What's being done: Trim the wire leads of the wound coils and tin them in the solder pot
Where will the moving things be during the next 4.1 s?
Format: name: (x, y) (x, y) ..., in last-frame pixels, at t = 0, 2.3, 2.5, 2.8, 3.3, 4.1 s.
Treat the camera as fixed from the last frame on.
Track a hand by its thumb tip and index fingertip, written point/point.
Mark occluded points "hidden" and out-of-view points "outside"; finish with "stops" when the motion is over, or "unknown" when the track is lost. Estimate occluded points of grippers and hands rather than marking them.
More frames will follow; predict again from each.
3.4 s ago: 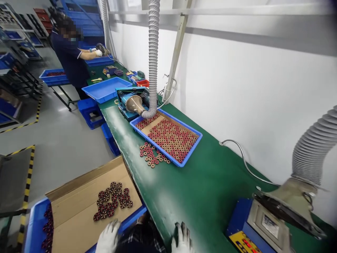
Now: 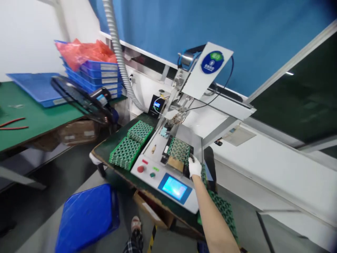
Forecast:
green circuit board panel: (179, 150) hidden (219, 199) hidden hidden hidden
green circuit board panel: (141, 131) (141, 131) (141, 131) (142, 130) (141, 128) (180, 155)

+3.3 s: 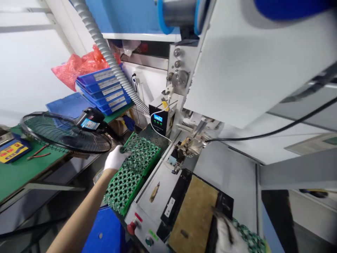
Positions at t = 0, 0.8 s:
green circuit board panel: (140, 153) (200, 210)
left hand: (133, 153)/(126, 150) (200, 232)/(189, 198)

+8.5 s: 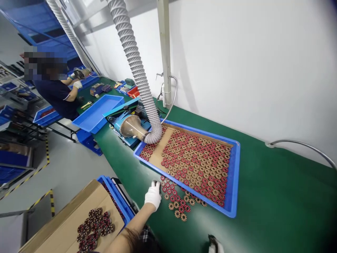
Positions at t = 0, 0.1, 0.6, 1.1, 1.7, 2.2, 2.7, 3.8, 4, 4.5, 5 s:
small wound coil: (157, 183) (157, 183) (148, 163) (156, 152) hidden hidden hidden hidden hidden hidden hidden
small wound coil: hidden hidden hidden (166, 165) (154, 154) hidden hidden hidden hidden hidden hidden
handful of wound coils: hidden hidden hidden hidden hidden hidden (163, 182) (157, 149) (158, 146) (156, 147) (157, 149)
left hand: (161, 193)/(160, 183) (160, 192)/(160, 183) (149, 167)/(150, 160) (159, 157)/(158, 154) (143, 174)/(144, 174) (156, 188)/(154, 176) (166, 186)/(159, 175) (159, 149)/(159, 147) (162, 147)/(160, 145) (160, 150)/(160, 147) (162, 156)/(161, 151)

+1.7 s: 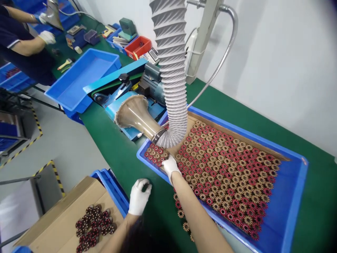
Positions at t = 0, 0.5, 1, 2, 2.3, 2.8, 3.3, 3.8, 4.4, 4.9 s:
handful of wound coils: hidden hidden (175, 193) (171, 153) (171, 145) (169, 147) (170, 151) (174, 154) (169, 157) (173, 170)
left hand: (149, 185)/(150, 183) (166, 203)/(164, 186) (180, 199)/(170, 183) (175, 155)/(174, 149) (177, 147)/(174, 142) (174, 152)/(174, 146) (177, 162)/(176, 155) (179, 159)/(176, 155) (175, 164)/(173, 159) (177, 177)/(173, 170)
right hand: (162, 153)/(163, 150) (188, 186)/(184, 180) (191, 230)/(185, 220) (207, 233)/(200, 223) (205, 234)/(199, 225) (204, 232)/(199, 224) stops

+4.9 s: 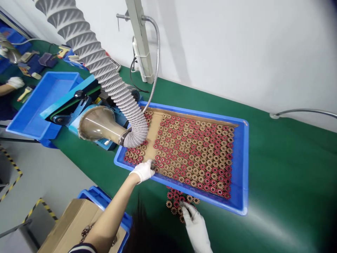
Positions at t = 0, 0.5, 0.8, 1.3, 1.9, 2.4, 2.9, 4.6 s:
blue tray of red and gold coils: (185, 151) (185, 151) (185, 151) (185, 151) (185, 151) (185, 151) (185, 151) (197, 161)
handful of wound coils: (152, 165) (149, 158) (147, 145) (143, 153) hidden hidden hidden hidden
left hand: (155, 170)/(152, 165) (151, 160)/(150, 156) (155, 151)/(152, 145) (150, 160)/(147, 157) unknown
right hand: (184, 208)/(180, 203) (183, 207)/(179, 203) (183, 206)/(180, 202) (182, 205)/(179, 201) (181, 207)/(178, 203) (200, 205)/(214, 203) (204, 205)/(215, 199) (246, 173)/(245, 177)

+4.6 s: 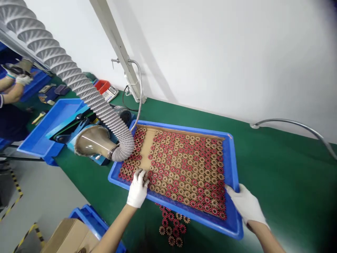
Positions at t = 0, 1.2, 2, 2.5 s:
blue tray of red and gold coils: (178, 172) (203, 181) stops
left hand: (145, 179)/(145, 171) (168, 162)/(166, 158) (164, 166)/(163, 162) (148, 174)/(149, 170)

